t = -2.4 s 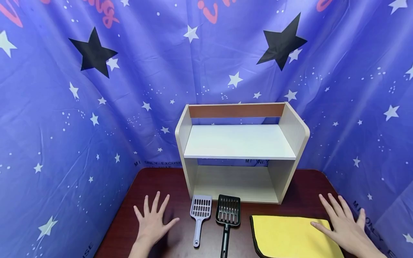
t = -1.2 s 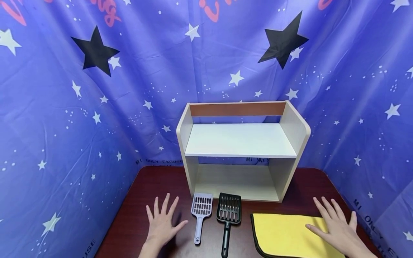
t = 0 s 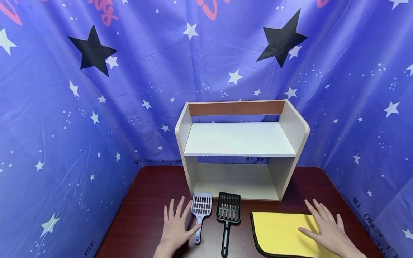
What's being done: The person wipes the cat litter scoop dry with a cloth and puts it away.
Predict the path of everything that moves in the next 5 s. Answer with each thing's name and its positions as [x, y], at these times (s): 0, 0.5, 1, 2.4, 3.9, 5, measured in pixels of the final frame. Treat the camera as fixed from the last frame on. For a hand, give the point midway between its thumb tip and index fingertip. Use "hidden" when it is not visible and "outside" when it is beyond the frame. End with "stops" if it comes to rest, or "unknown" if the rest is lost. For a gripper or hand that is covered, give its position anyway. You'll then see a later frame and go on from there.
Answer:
left hand: [198, 215] [202, 216] [206, 218] [224, 229] [229, 236] [223, 227]
right hand: [307, 215] [301, 218] [292, 222] [291, 222] [300, 224] [300, 218]

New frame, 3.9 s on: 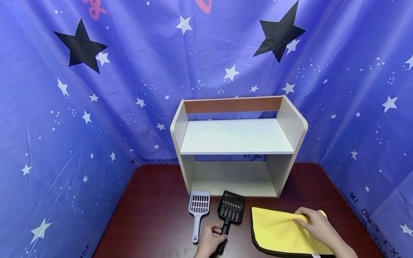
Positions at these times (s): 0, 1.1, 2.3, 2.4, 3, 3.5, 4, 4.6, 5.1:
yellow cloth with dark edging: [290, 231] [287, 229] [279, 233] [276, 233] [270, 229] [267, 228] [263, 225] [259, 225] [258, 222]
left hand: [228, 235] [221, 226] [216, 219] [217, 220] [222, 222] [222, 222] [223, 223] [225, 224] [228, 226]
right hand: [298, 221] [298, 216] [288, 211] [284, 211] [265, 208] [261, 209] [256, 211] [252, 212] [252, 209]

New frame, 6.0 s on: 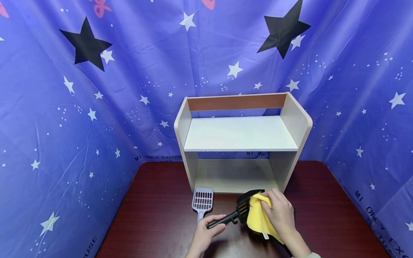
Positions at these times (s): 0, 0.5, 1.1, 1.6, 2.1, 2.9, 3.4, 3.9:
yellow cloth with dark edging: [264, 216] [265, 214] [261, 215] [255, 216] [259, 215] [265, 212] [255, 216] [252, 217]
left hand: [228, 223] [226, 223] [224, 217] [228, 218] [227, 220] [221, 219] [224, 220] [227, 221]
right hand: [265, 199] [268, 198] [259, 202] [251, 202] [261, 199] [268, 197] [255, 205] [250, 203]

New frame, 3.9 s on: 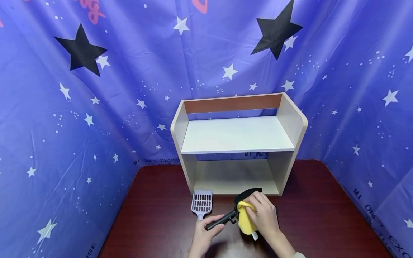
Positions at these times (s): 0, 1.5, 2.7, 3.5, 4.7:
yellow cloth with dark edging: [250, 218] [259, 214] [253, 216] [260, 212] [272, 198]
left hand: [226, 223] [217, 222] [221, 222] [219, 222] [217, 227]
right hand: [249, 204] [263, 200] [256, 201] [267, 199] [279, 190]

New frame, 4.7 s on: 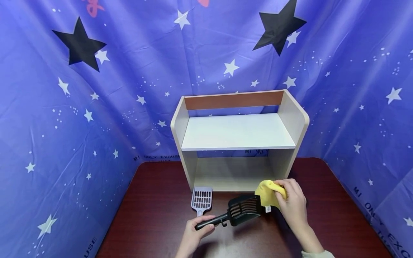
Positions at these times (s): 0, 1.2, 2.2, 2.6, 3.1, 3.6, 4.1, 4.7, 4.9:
yellow cloth with dark edging: [272, 196] [250, 196] [255, 196] [257, 198] [266, 205] [261, 198] [254, 196] stops
right hand: [279, 188] [243, 205] [256, 202] [260, 202] [267, 198] [264, 195] [252, 200] [253, 205] [256, 204]

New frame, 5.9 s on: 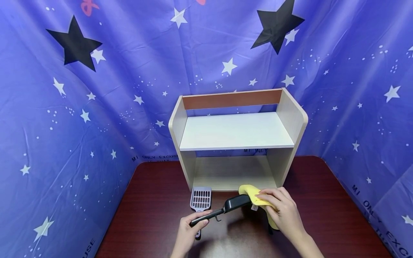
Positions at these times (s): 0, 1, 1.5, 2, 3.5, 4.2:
black litter scoop: [228, 208] [233, 214] [234, 215] [232, 216] [225, 210] [227, 212]
yellow cloth with dark edging: [259, 200] [267, 202] [252, 202] [245, 204] [266, 209] [268, 207]
left hand: [212, 218] [217, 223] [218, 224] [217, 223] [209, 219] [211, 222]
right hand: [264, 199] [267, 194] [251, 197] [245, 204] [263, 200] [267, 196]

